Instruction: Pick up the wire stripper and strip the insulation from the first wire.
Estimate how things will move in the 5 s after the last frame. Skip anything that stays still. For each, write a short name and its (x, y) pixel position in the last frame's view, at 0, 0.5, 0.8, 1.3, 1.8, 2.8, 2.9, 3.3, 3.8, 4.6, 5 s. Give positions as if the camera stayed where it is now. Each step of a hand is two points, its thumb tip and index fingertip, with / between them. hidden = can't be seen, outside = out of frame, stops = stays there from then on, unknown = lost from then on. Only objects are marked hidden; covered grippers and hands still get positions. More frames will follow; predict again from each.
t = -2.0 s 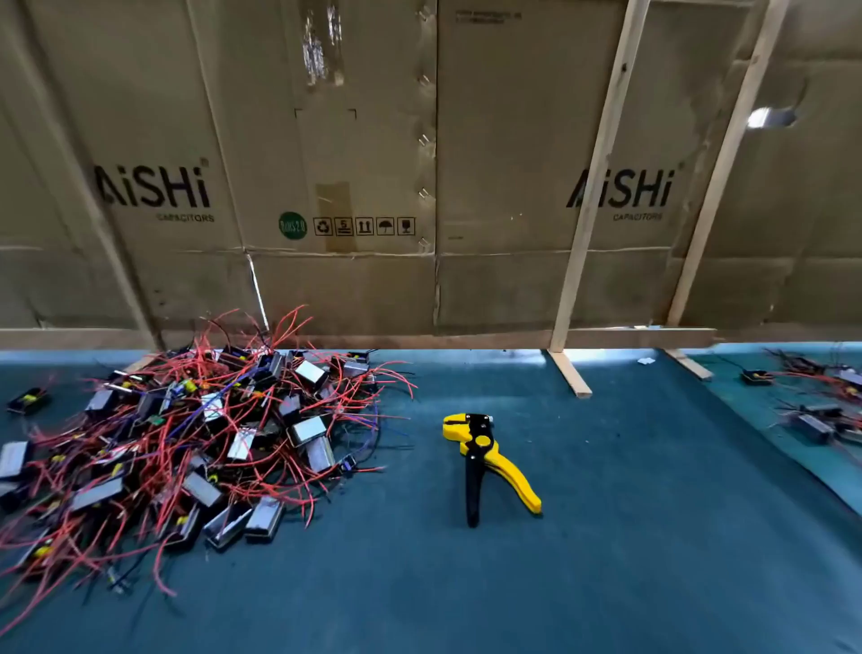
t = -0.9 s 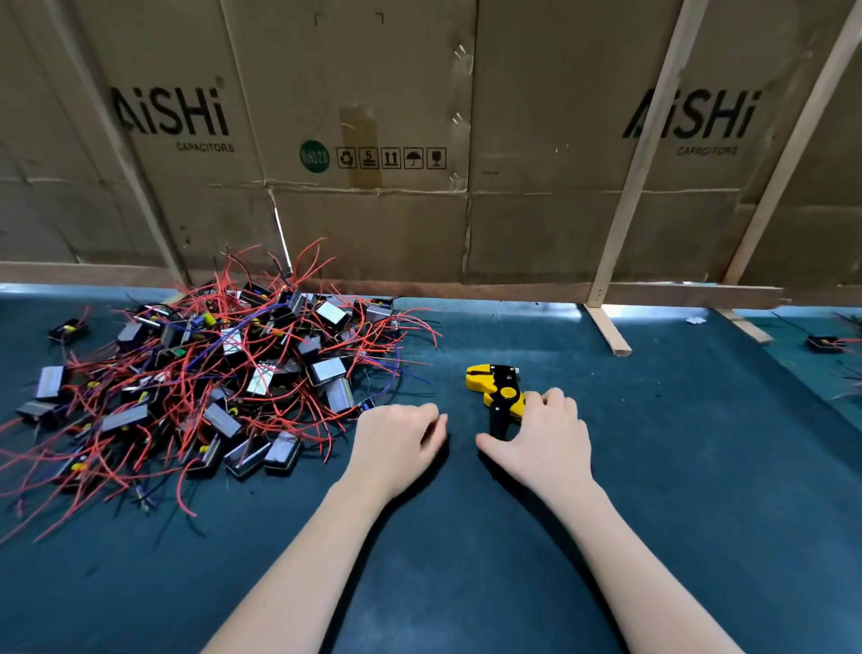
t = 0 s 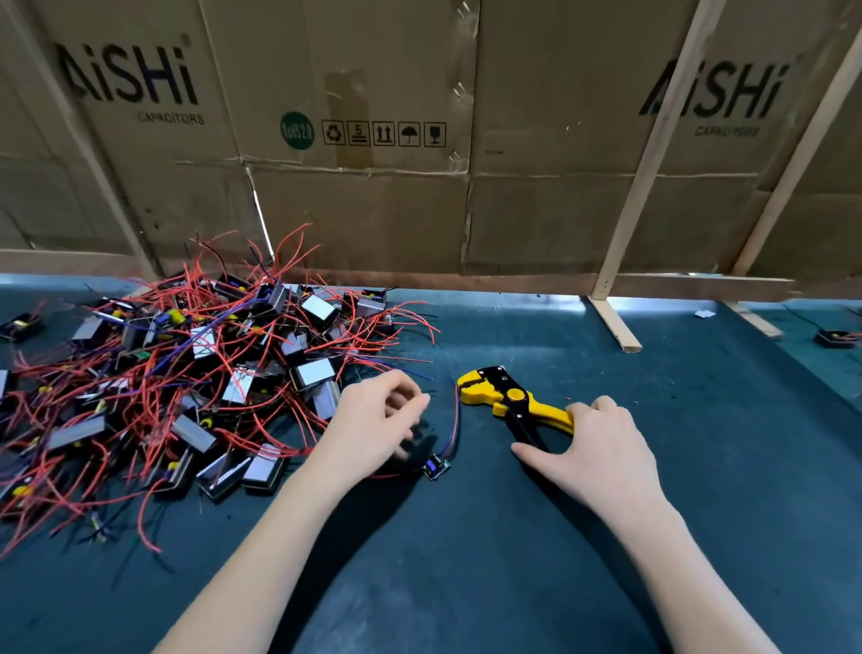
yellow and black wire stripper: (519, 403) (546, 371) (582, 346) (547, 362) (553, 365) (524, 381) (525, 382) (513, 390) stops
small circuit module with blue and brown wires: (435, 467) (446, 472) (445, 476) (415, 477) (412, 475) (405, 475) (405, 475) (400, 475) (400, 478) stops
left hand: (428, 399)/(420, 405) (427, 443)/(455, 435) (464, 405)/(426, 411) (433, 414)/(441, 404) (418, 364)/(430, 376) (435, 387)/(447, 385) (439, 385)/(450, 396) (438, 383)/(439, 399) (434, 381)/(434, 397) (438, 387)/(439, 399) (437, 387)/(442, 399)
right hand: (508, 441)/(563, 430) (548, 387)/(573, 416) (570, 379)/(563, 398) (528, 404)/(538, 405) (545, 412)/(570, 404) (539, 435)/(563, 396) (540, 435)/(564, 397) (532, 442)/(555, 402) (528, 440)/(553, 412) (530, 441)/(560, 405) (530, 443)/(558, 405)

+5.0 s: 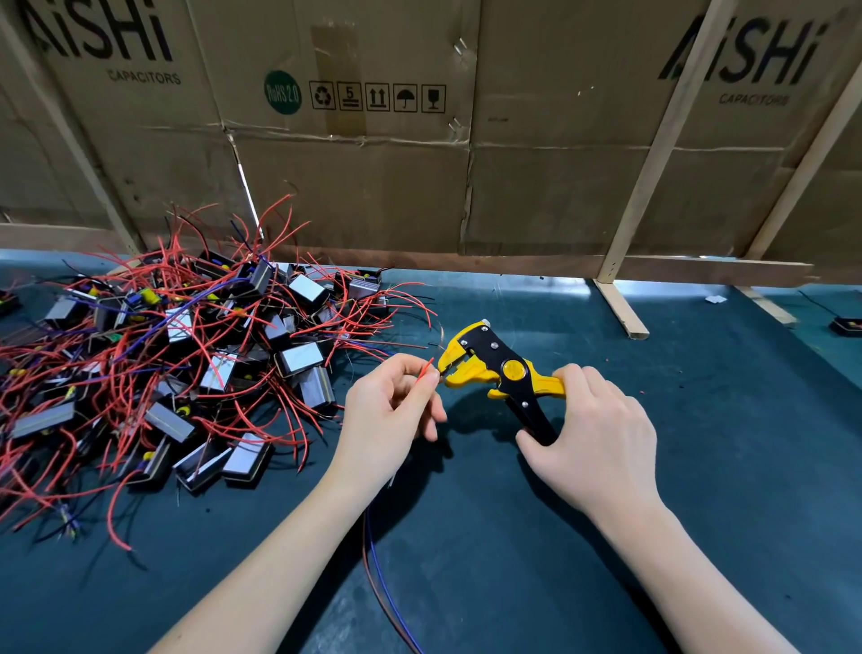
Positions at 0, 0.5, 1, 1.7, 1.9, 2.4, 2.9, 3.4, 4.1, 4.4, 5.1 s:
yellow and black wire stripper: (515, 376) (513, 380) (513, 383) (517, 380) (557, 358) (545, 368) (520, 378) stops
left hand: (431, 374)/(435, 387) (432, 378)/(433, 393) (434, 380)/(428, 397) (436, 381)/(432, 396) (423, 374)/(427, 389) (456, 394)/(469, 415) (439, 389)/(445, 422) (443, 388)/(450, 423) (443, 387)/(452, 424) stops
right hand: (528, 434)/(560, 395) (528, 436)/(558, 402) (528, 434)/(557, 412) (532, 429)/(565, 423) (556, 407)/(590, 390) (556, 411)/(585, 379) (535, 417)/(567, 395) (532, 413)/(566, 397) (537, 410)/(570, 396) (539, 419)/(570, 405) (536, 422)/(569, 416)

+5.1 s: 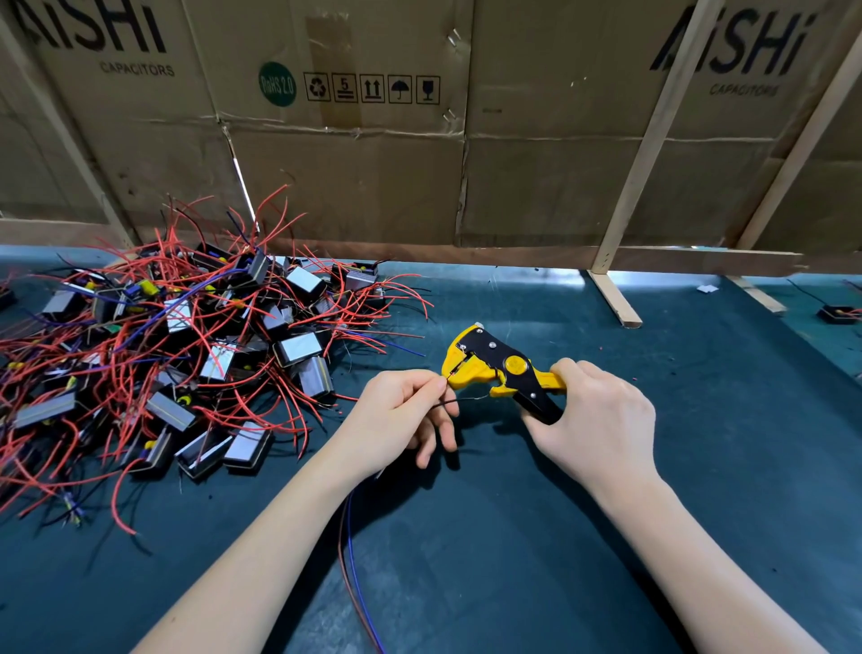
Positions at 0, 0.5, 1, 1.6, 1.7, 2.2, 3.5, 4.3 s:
yellow and black wire stripper: (516, 371) (544, 358) (562, 349) (567, 348) (567, 348) (569, 348) (567, 349) (585, 340)
small circuit module with blue and brown wires: (379, 471) (379, 462) (380, 453) (385, 460) (383, 458) (383, 460) (386, 426) (401, 419)
left hand: (441, 378)/(449, 416) (437, 380)/(451, 404) (428, 340)/(443, 350) (438, 351)/(450, 363) (443, 353)/(451, 365) (453, 366)/(454, 375) (436, 351)/(443, 361) (420, 338)/(415, 292)
right hand: (532, 409)/(564, 402) (540, 388)/(582, 392) (542, 374)/(583, 390) (547, 374)/(582, 388) (548, 373)/(583, 389) (548, 373)/(588, 391) (546, 375)/(590, 390) (559, 366)/(601, 387)

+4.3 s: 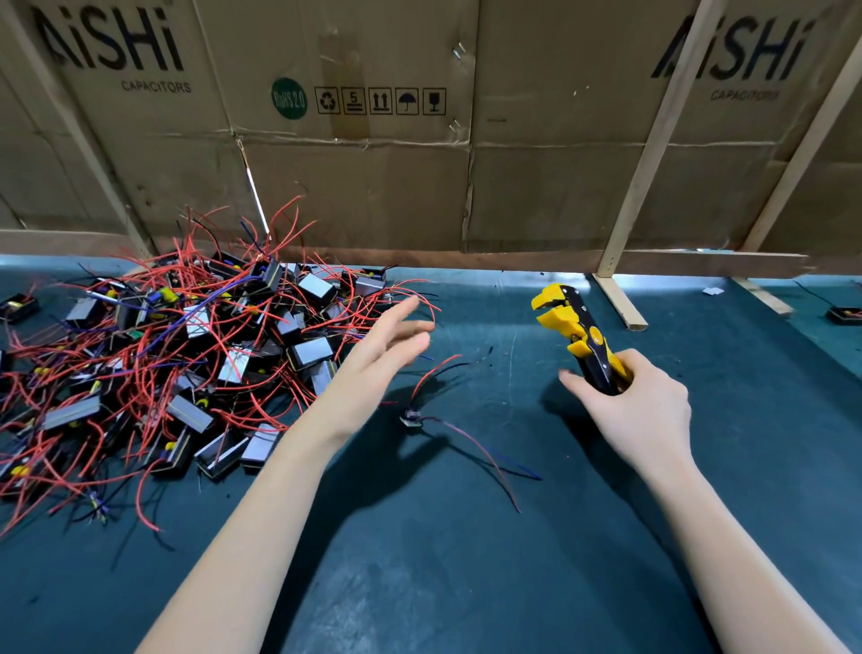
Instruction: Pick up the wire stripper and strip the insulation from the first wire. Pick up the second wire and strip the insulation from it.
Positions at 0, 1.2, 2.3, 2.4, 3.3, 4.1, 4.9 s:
yellow and black wire stripper: (590, 342) (561, 353) (649, 306) (647, 309) (601, 334) (580, 337) (579, 343)
small circuit module with blue and brown wires: (411, 421) (400, 469) hidden hidden hidden hidden hidden
black and silver module with red wires: (323, 379) (323, 379) (323, 379) (323, 379) (334, 379) (430, 425) hidden
left hand: (429, 341)/(423, 297) (451, 396)/(449, 395) unknown
right hand: (565, 368)/(607, 388) (543, 388)/(581, 387) (615, 332)/(653, 329) (611, 333)/(646, 333) (566, 356)/(600, 387) (553, 370)/(588, 380) (555, 374)/(596, 378)

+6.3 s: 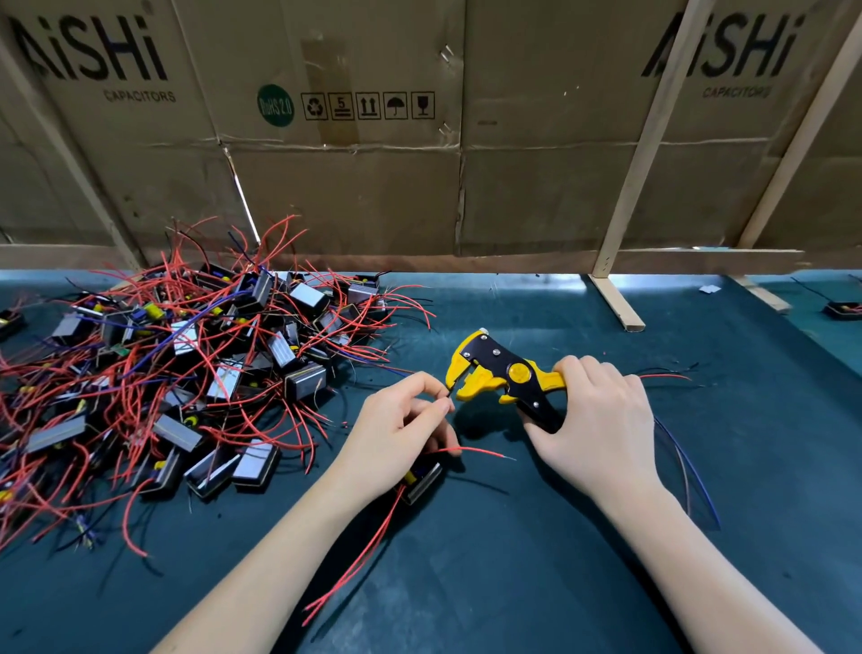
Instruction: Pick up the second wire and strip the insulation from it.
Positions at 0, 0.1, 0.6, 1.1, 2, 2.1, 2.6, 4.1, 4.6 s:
yellow and black wire stripper: (520, 379) (516, 379) (515, 379) (514, 385) (541, 368) (544, 367) (537, 377) (518, 385) (514, 387)
black and silver module with red wires: (423, 479) (422, 477) (421, 474) (413, 477) (387, 481) (384, 476) (390, 490) (444, 490) (444, 489)
left hand: (445, 402)/(444, 415) (444, 402)/(444, 417) (443, 401)/(441, 420) (442, 405)/(444, 424) (438, 398)/(437, 413) (435, 392)/(437, 408) (444, 450)/(444, 445) (445, 409)/(445, 416) (444, 409)/(440, 419)
right hand: (529, 411)/(564, 389) (530, 413)/(562, 388) (534, 407)/(565, 398) (533, 426)/(565, 416) (532, 396)/(573, 389) (532, 397)/(575, 390) (535, 408)/(576, 393) (530, 414)/(565, 397) (523, 417)/(561, 404)

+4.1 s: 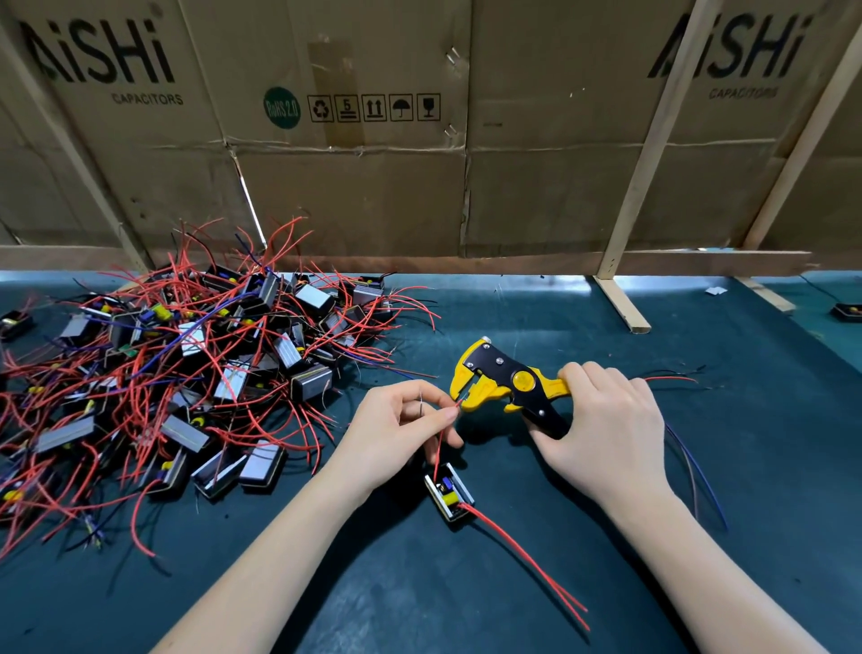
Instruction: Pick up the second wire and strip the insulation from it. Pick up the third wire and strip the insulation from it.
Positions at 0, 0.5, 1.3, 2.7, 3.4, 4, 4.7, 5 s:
yellow and black wire stripper: (524, 387) (520, 389) (521, 393) (691, 315) (588, 351) (581, 348) (559, 364) (577, 354)
black and silver module with red wires: (450, 492) (450, 491) (441, 496) (610, 386) (682, 397) stops
black and silver module with red wires: (311, 383) (311, 383) (311, 383) (311, 383) (319, 383) (373, 338) (465, 457) (468, 457)
left hand: (451, 411)/(450, 417) (450, 410)/(446, 421) (449, 414)/(446, 424) (579, 363)/(577, 305) (321, 401)/(323, 374) (380, 354)/(385, 318) (460, 406)/(429, 439) (452, 460)/(491, 443)
right hand: (536, 416)/(571, 399) (529, 418)/(567, 406) (533, 435)/(575, 435) (653, 330)/(690, 354) (549, 366)/(545, 384) (553, 376)/(550, 386) (537, 392)/(558, 387) (551, 381)/(579, 386)

